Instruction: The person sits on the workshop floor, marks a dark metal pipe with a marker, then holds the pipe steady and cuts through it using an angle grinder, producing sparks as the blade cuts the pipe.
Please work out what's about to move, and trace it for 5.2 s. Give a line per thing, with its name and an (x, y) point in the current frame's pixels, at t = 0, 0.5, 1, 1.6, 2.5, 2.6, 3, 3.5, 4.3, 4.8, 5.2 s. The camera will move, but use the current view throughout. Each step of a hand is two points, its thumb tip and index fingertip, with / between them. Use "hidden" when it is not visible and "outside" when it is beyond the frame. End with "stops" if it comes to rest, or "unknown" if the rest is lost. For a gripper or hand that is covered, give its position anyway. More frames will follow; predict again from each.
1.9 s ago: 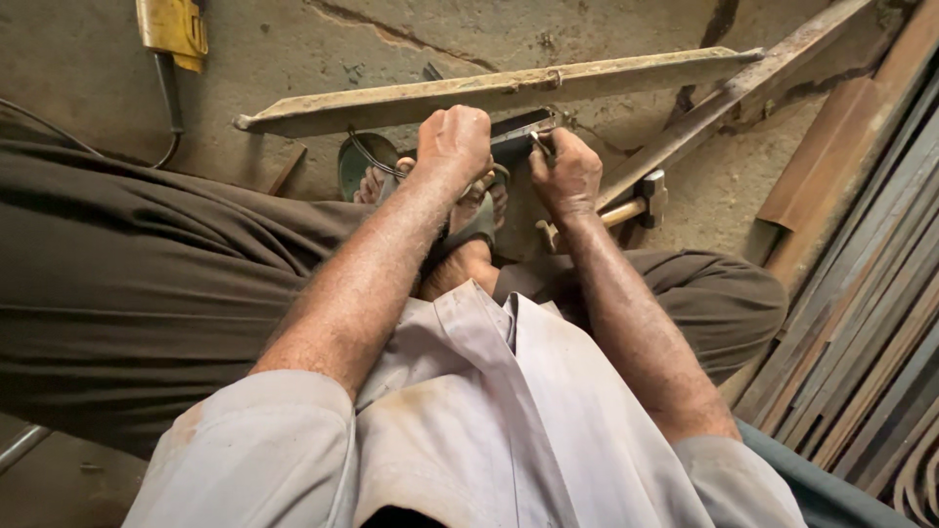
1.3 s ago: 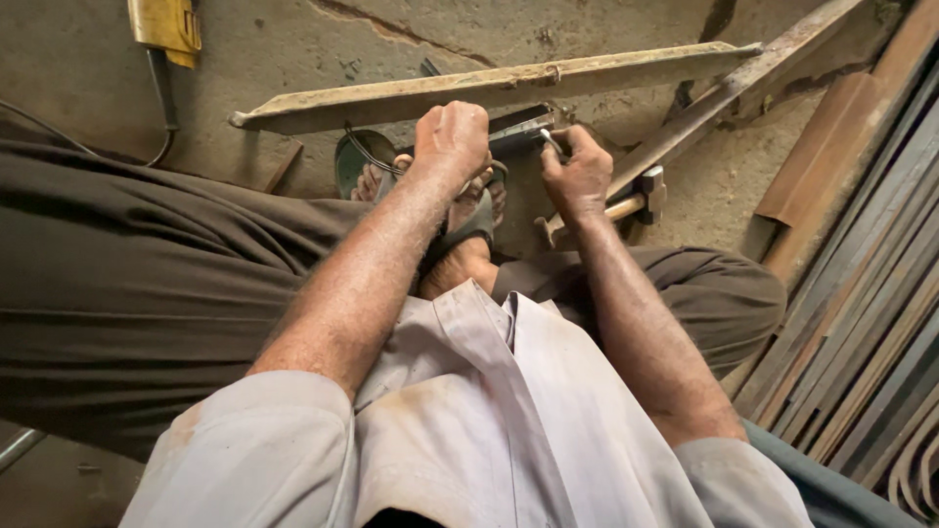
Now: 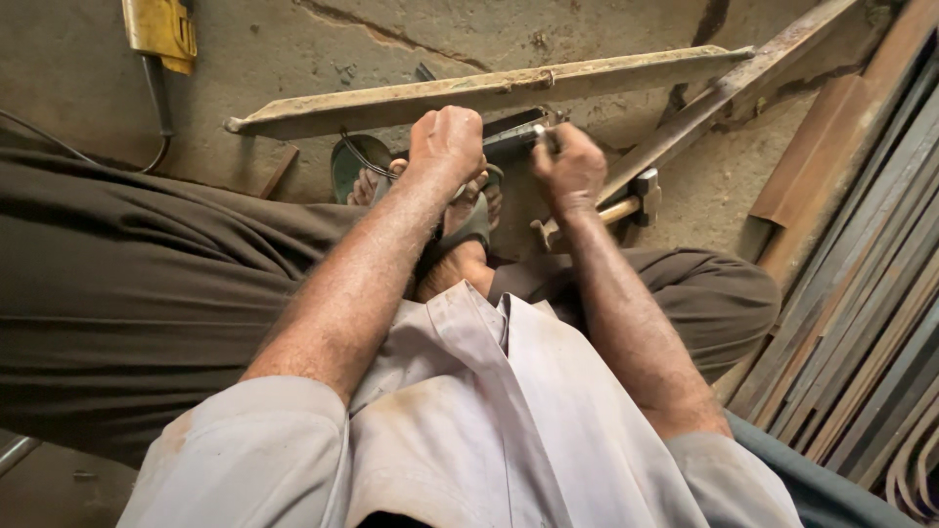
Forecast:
white chalk marker: (541, 133) (547, 144) (551, 152) (543, 149) (523, 147) (523, 147) (531, 142) (522, 146) (541, 138) (524, 139) (522, 143)
right hand: (544, 136)/(551, 137) (550, 144)/(555, 142) (552, 152)/(557, 148) (545, 151)/(552, 148) (523, 152)/(531, 149) (522, 154)/(532, 149) (530, 147)/(540, 147) (520, 154)/(530, 150) (537, 140)/(546, 140) (524, 146)/(531, 143) (523, 153)/(532, 148)

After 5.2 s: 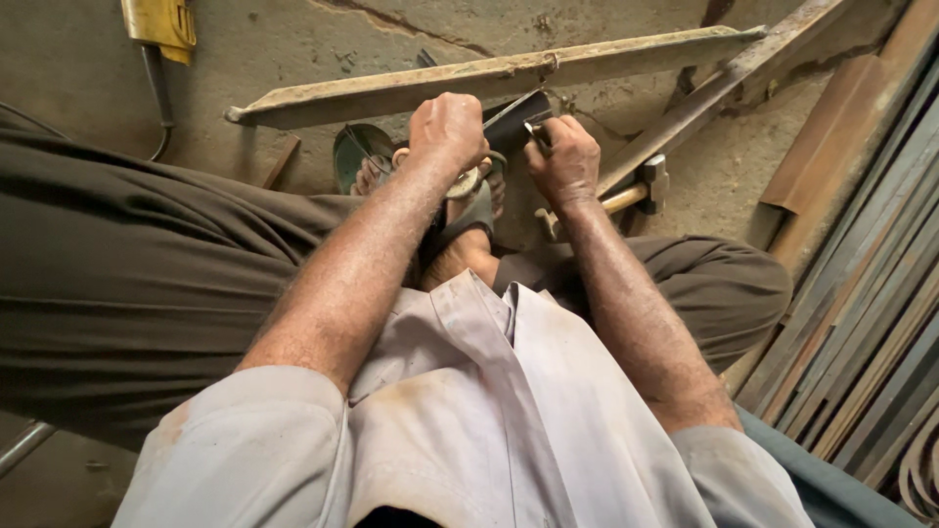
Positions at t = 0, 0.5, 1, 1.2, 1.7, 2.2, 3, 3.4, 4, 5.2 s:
short dark metal pipe: (494, 129) (495, 128) (494, 128) (493, 129) (493, 129) (496, 128) (470, 136) (470, 136) (487, 125) (476, 132)
white chalk marker: (531, 131) (530, 125) (529, 125) (533, 131) (531, 130) (553, 151) (537, 162) (534, 164) (519, 179) (528, 127)
white tape measure: (464, 180) (463, 182) (462, 181) (462, 182) (461, 181) (456, 181) (396, 145) (283, 41) (296, 30) (296, 30)
left hand: (475, 144)/(468, 129) (472, 142)/(468, 127) (474, 146)/(466, 129) (475, 144)/(467, 128) (474, 143)/(467, 128) (468, 141)/(462, 128) (445, 122)/(437, 123) (358, 26)/(352, 5) (459, 160)/(455, 142) (440, 176)/(439, 157)
right hand: (532, 141)/(541, 136) (531, 132)/(538, 129) (531, 137)/(539, 132) (536, 140)/(547, 137) (531, 137)/(541, 133) (551, 152)/(563, 148) (533, 169)/(538, 159) (533, 164)/(540, 158) (516, 177)/(529, 155) (524, 131)/(529, 122)

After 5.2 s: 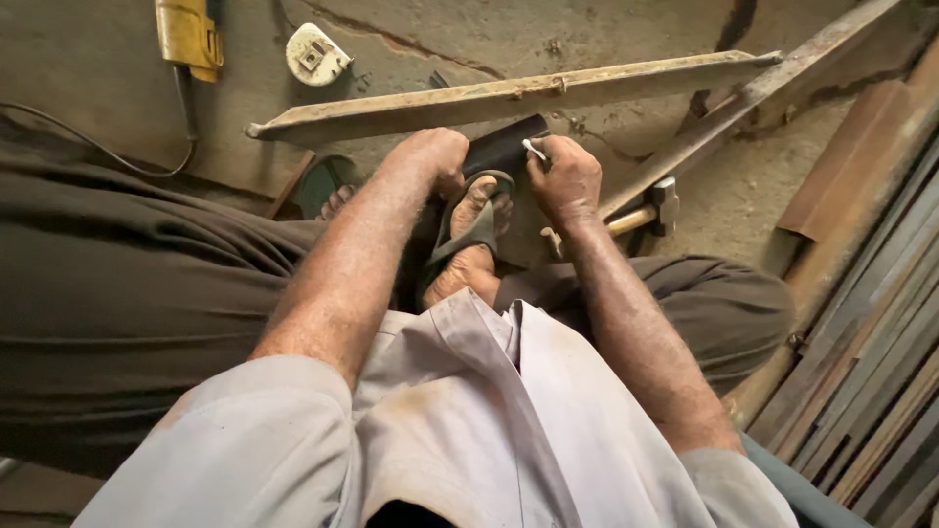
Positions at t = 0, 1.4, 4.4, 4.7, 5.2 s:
left hand: (447, 194)/(448, 176) (447, 195)/(449, 175) (453, 187)/(450, 156) (420, 112)/(411, 78) (386, 118)/(376, 99)
right hand: (530, 153)/(535, 145) (538, 159)/(544, 152) outside/(449, 514) (558, 194)/(545, 196) (542, 186)/(546, 175)

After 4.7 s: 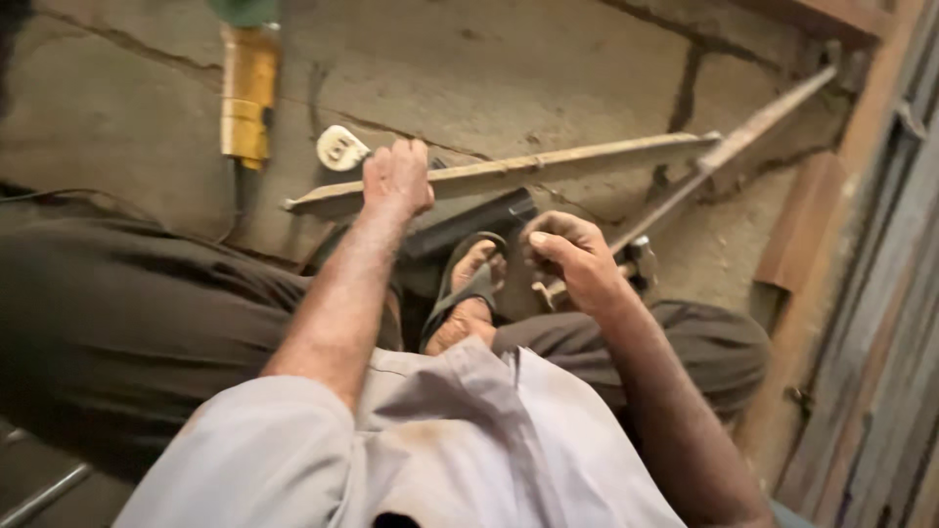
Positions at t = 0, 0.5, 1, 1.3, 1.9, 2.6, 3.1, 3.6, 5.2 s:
angle-iron bar with end pins and central lugs: (503, 169) (504, 170) (532, 119) (535, 98) (540, 91) (529, 104) (538, 105) stops
left hand: (423, 191)/(415, 165) (395, 197)/(387, 183) (411, 131)/(411, 116) (421, 95)/(423, 81) (434, 77)/(434, 66) (446, 127)/(446, 59) (463, 169)/(452, 149) (507, 142)/(519, 173) unknown
right hand: (537, 244)/(527, 246) (533, 251)/(536, 242) (542, 256)/(553, 216) (543, 256)/(552, 220) (550, 257)/(559, 215) (549, 255)/(560, 210) (541, 259)/(558, 214) (524, 204)/(527, 171) (468, 320)/(503, 326)

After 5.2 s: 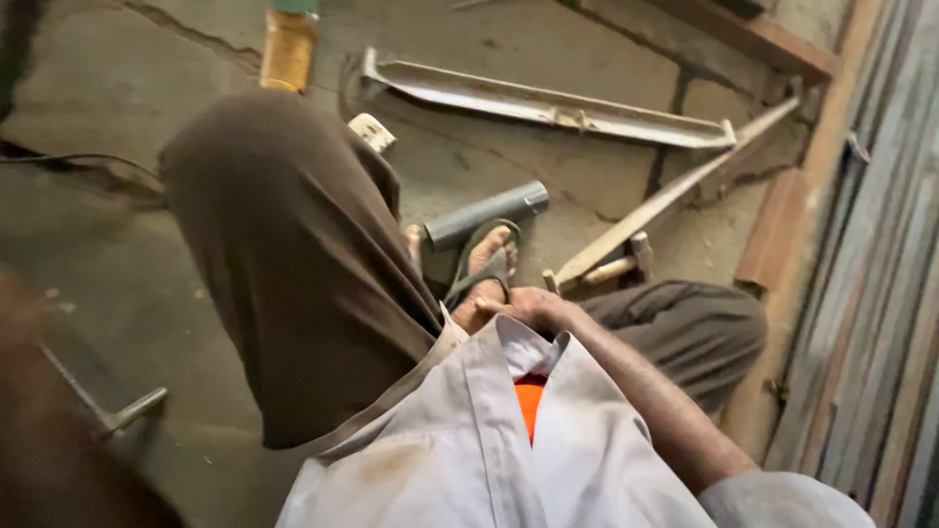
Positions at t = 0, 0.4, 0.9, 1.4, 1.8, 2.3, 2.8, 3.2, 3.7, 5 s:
short dark metal pipe: (486, 216) (486, 216) (488, 210) (495, 211) (490, 210) (497, 172) (495, 175) (499, 158) (501, 145) (488, 151)
angle-iron bar with end pins and central lugs: (546, 107) (546, 107) (546, 107) (546, 107) (546, 107) (546, 107) (546, 107) (545, 93) (539, 80) (550, 93)
yellow angle grinder: (289, 48) (289, 48) (289, 48) (289, 48) (289, 48) (289, 48) (289, 48) (289, 48) (289, 48) (295, 69)
right hand: (483, 305)/(513, 315) (488, 339)/(491, 331) (490, 234)/(471, 193) (491, 227)/(481, 194) (490, 226)/(483, 195) (482, 162)/(512, 167) (482, 168)/(506, 163) (479, 162)/(509, 154) (483, 154)/(514, 149) (528, 280)/(533, 254)

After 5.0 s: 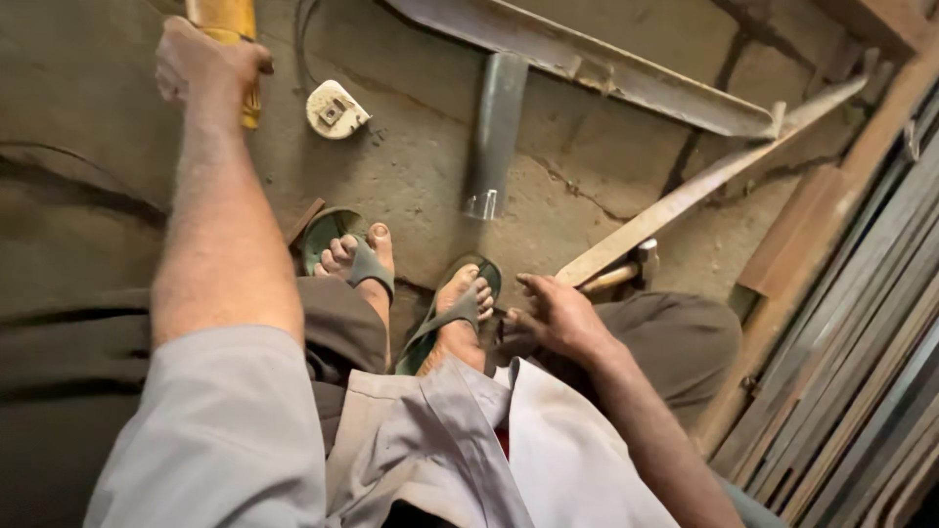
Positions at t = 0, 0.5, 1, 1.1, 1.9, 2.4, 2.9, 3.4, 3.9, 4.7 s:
yellow angle grinder: (225, 29) (310, 102) (236, 400) outside (241, 160) outside (400, 244) (303, 517) (297, 411) (562, 318)
left hand: (267, 52)/(213, 33) (304, 32)/(305, 21) (67, 139)/(135, 62) (22, 221)/(105, 127) (187, 126)/(264, 162) outside/(294, 7) (314, 104)/(337, 71) (306, 108)/(360, 99) (333, 85)/(377, 110) (553, 318)/(535, 279)
right hand: (517, 310)/(526, 275) (574, 311)/(584, 301) (730, 349)/(734, 328) (718, 352)/(706, 326) (529, 249)/(534, 246) (517, 268)/(528, 268) (572, 359)/(588, 353) (669, 514)/outside outside (556, 260)/(557, 217)

